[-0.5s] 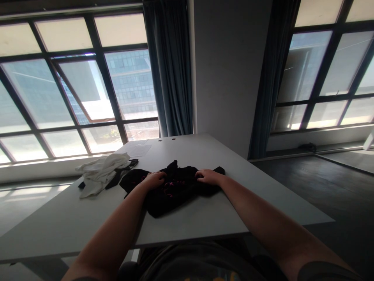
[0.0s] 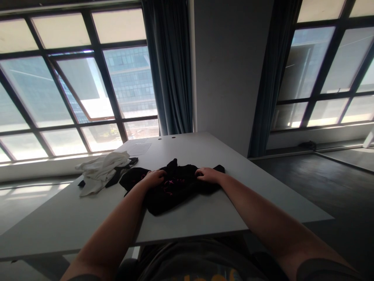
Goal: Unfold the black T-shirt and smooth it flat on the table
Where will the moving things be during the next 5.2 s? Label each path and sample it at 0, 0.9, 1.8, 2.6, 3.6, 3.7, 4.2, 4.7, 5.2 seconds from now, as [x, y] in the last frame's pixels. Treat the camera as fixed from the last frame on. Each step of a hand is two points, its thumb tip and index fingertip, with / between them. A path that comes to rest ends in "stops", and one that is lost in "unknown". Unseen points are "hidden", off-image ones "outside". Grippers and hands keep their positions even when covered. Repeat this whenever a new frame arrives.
right hand: [198, 178]/[195, 176] [198, 178]/[195, 176] [198, 178]/[195, 176] [207, 175]/[209, 178] [215, 180]/[217, 180] [217, 176]/[219, 176] [207, 184]/[212, 186] [202, 180]/[205, 182] [202, 187]/[203, 187]

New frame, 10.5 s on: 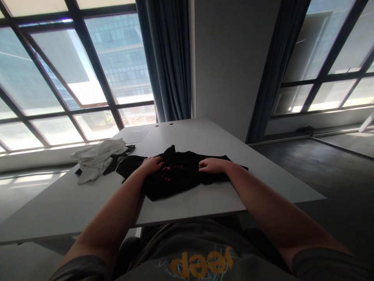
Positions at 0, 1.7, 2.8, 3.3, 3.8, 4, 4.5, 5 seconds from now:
black T-shirt with pink print: [176, 171] [177, 172] [181, 164] stops
left hand: [164, 162]/[163, 161] [162, 160]/[160, 159] [170, 172]/[172, 164] [171, 169]/[170, 168] stops
right hand: [200, 172]/[201, 173] [196, 179]/[193, 175] [197, 163]/[195, 163] [193, 174]/[193, 174] stops

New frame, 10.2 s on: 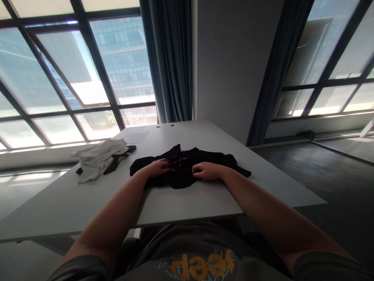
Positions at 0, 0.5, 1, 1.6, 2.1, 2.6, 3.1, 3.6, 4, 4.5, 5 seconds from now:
right hand: [194, 177]/[194, 177] [194, 176]/[193, 177] [194, 176]/[193, 177] [194, 176]/[193, 177] [194, 177]/[194, 177] [194, 177]/[194, 177] [194, 176]/[194, 177] [194, 182]/[194, 178] [197, 176]/[193, 175] [199, 170]/[197, 169] [206, 159]/[204, 159]

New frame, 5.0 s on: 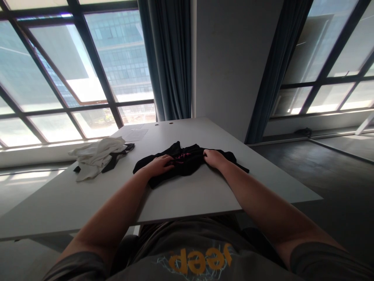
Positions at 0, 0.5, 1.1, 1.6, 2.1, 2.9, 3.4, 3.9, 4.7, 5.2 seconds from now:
right hand: [204, 157]/[203, 156] [196, 169]/[191, 162] stops

